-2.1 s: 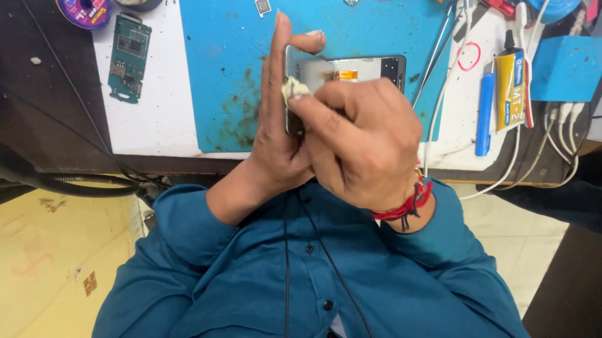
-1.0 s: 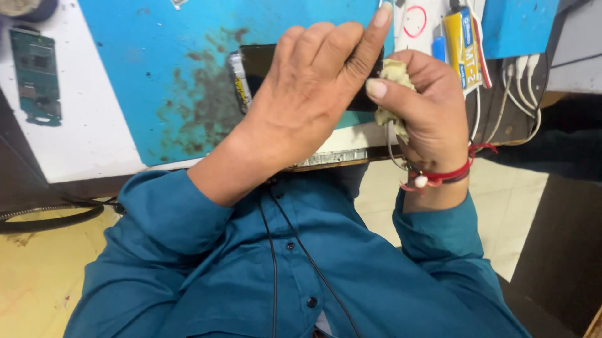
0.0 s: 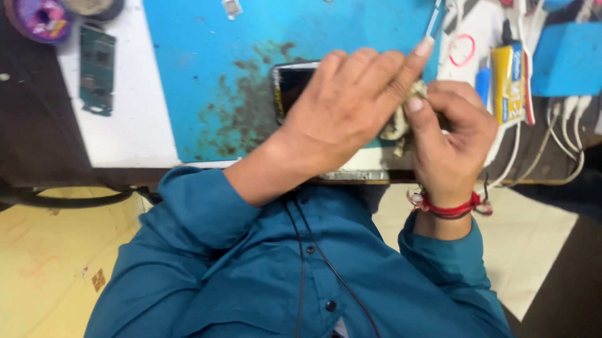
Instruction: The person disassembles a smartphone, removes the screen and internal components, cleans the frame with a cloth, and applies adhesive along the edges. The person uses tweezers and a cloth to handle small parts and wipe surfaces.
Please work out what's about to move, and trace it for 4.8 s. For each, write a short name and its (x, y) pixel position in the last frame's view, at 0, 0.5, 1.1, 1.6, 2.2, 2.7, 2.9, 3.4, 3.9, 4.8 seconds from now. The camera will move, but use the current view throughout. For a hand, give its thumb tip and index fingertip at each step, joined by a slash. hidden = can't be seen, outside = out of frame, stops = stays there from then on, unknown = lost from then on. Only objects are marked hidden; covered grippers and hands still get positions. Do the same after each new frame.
black cracked phone screen: (340, 100) (346, 98) (351, 93) (348, 98) (352, 98) (351, 100) (353, 99) (348, 103) (348, 103) (352, 106)
stained pale yellow cloth: (404, 115) (423, 99) (414, 99) (422, 87) (456, 75) (424, 94) (445, 90) (430, 88) (430, 90) (426, 98)
left hand: (380, 94)/(416, 45) (375, 92)/(416, 42) (369, 94)/(413, 48) (373, 94)/(410, 49) (365, 92)/(408, 45) (369, 95)/(408, 46) (367, 95)/(408, 45) (379, 96)/(417, 50) (383, 95)/(422, 54) (381, 101)/(422, 61)
right hand: (411, 100)/(416, 100) (428, 92)/(434, 87) (400, 106)/(406, 104) (408, 92)/(406, 103) (450, 85)/(437, 86) (411, 100)/(412, 109) (454, 91)/(442, 100) (418, 97)/(422, 100) (417, 103)/(421, 97) (415, 111)/(410, 98)

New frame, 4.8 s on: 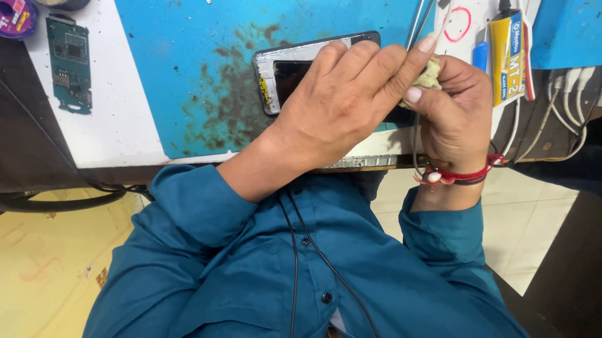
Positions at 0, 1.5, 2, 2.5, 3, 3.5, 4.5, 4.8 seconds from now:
black cracked phone screen: (342, 92) (349, 89) (361, 62) (384, 30) stops
stained pale yellow cloth: (425, 77) (428, 81) (565, 33) (567, 9) stops
yellow adhesive tube: (508, 58) (508, 58) (508, 58) (500, 50) (363, 136) (269, 154) (255, 80) (256, 80)
left hand: (377, 84)/(419, 37) (367, 85)/(412, 35) (398, 93)/outside (413, 145)/(421, 104) (277, 176)/(272, 118) (225, 147)/(238, 137) (292, 112)/(249, 105) (291, 113)/(252, 107)
right hand: (415, 93)/(409, 78) (435, 80)/(430, 82) (569, 32)/(564, 40) (489, 69)/(521, 63) (390, 148)/(382, 122) (334, 148)/(320, 128) (325, 88)/(339, 73) (326, 89)/(339, 74)

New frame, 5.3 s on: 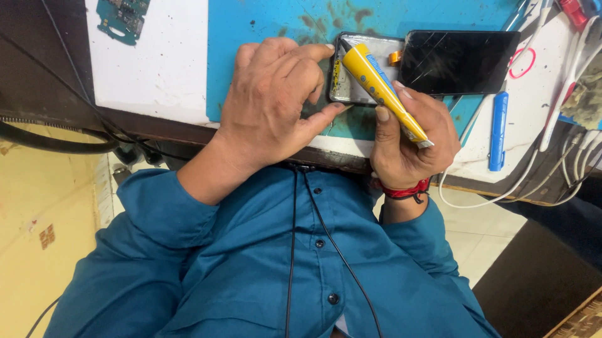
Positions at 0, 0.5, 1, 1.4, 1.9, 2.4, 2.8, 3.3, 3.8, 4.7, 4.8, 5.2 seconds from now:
yellow adhesive tube: (381, 90) (381, 94) (378, 99) (379, 107) (379, 116) (381, 118) (379, 120) (380, 123) (398, 118) (393, 114) (393, 115) (400, 109)
left hand: (334, 112)/(307, 99) (335, 111)/(306, 100) (334, 110)/(306, 100) (332, 108)/(301, 101) (329, 107)/(301, 101) (326, 108)/(302, 100) stops
right hand: (381, 104)/(402, 95) (381, 107)/(400, 97) (379, 112)/(398, 102) (378, 118)/(397, 109) (379, 124)/(397, 115) (381, 125)/(401, 116) (379, 126)/(399, 119) (382, 127)/(400, 118) (400, 120)/(417, 107) (394, 117)/(411, 104) (394, 117)/(410, 105) (397, 109)/(413, 96)

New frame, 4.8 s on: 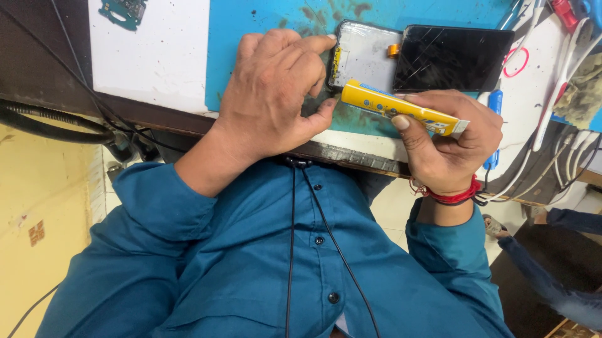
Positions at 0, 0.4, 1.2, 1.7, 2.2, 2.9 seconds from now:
yellow adhesive tube: (399, 108) (405, 101) (420, 96) stops
left hand: (323, 102)/(304, 94) (324, 101)/(304, 94) (325, 101)/(309, 94) (332, 101)/(319, 98) stops
right hand: (397, 111)/(413, 100) (401, 104)/(417, 90) (420, 94)/(433, 83) (414, 93)/(430, 81) (414, 94)/(429, 84) (420, 96)/(434, 83)

